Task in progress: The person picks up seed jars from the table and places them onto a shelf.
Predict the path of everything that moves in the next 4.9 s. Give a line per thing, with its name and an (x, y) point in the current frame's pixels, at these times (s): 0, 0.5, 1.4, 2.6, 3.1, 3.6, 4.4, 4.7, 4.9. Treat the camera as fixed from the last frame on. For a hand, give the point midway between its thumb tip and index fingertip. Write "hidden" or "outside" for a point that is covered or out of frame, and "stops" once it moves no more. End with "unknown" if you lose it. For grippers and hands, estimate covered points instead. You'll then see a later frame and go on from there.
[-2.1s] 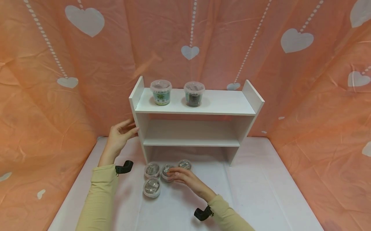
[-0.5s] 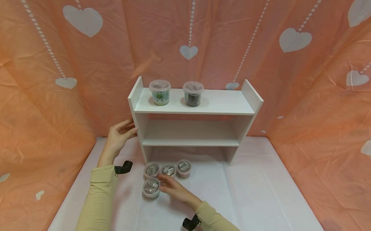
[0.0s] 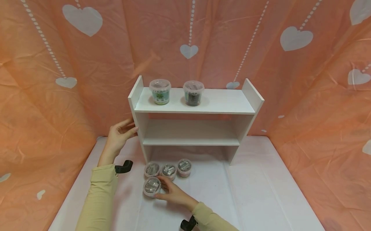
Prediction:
clear seed jar with green label: (152, 187) (151, 188) (151, 191) (168, 190) (181, 181) (193, 172) (210, 158) (220, 149) (226, 142)
right hand: (153, 186) (151, 187) (150, 190) (167, 188) (180, 180) (193, 171) (210, 157) (220, 148) (227, 140)

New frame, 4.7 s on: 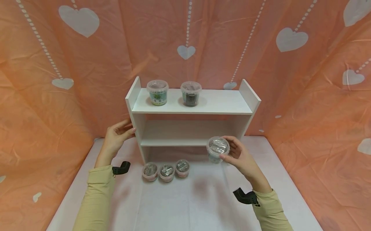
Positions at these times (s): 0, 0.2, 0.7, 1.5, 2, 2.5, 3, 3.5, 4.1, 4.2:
clear seed jar with green label: (217, 150) (223, 142) (231, 122) (227, 99) (224, 97) (223, 96) stops
right hand: (218, 148) (224, 140) (234, 119) (230, 93) (226, 91) (224, 89) (224, 87) (226, 87) (235, 88) (236, 89)

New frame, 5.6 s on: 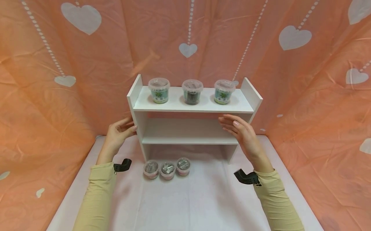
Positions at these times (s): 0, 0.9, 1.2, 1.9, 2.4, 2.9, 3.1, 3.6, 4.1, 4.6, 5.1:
right hand: (226, 119) (208, 143) (207, 145) (203, 152) (200, 154) (195, 156) (193, 157) (190, 158) (185, 164) (182, 166) (182, 167)

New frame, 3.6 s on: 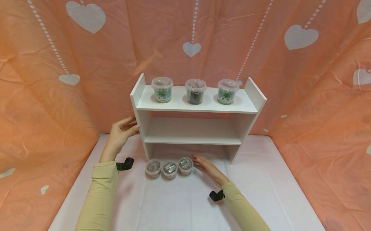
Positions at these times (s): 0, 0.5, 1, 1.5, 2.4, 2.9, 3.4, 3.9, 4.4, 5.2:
clear seed jar with pink label: (185, 166) (185, 166) (186, 166) (186, 166) (193, 167) (198, 169) (202, 168) (205, 162) (203, 157) (195, 145)
right hand: (192, 158) (187, 163) (184, 166) (184, 166) (192, 166) (197, 167) (201, 167) (203, 162) (201, 157) (193, 144)

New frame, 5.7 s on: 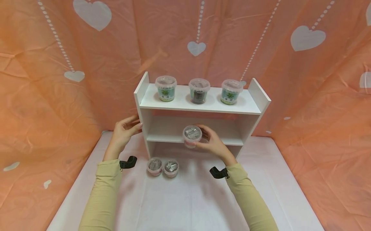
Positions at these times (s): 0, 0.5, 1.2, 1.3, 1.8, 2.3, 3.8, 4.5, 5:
clear seed jar with pink label: (192, 136) (187, 130) (178, 128) (177, 128) (174, 128) (172, 128) stops
right hand: (191, 135) (186, 127) (177, 125) (177, 125) (175, 125) (172, 126) (179, 122) (192, 128) (199, 136)

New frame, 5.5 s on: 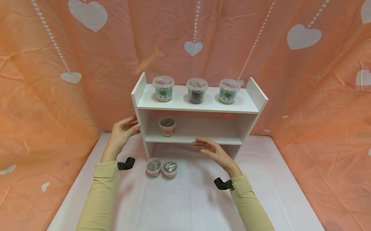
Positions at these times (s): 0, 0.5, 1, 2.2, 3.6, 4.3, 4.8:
clear seed jar with pink label: (170, 169) (170, 169) (170, 169) (170, 169) (170, 169) (180, 166) (187, 165)
right hand: (196, 145) (190, 152) (185, 159) (174, 165) (170, 168) (179, 164) (186, 163)

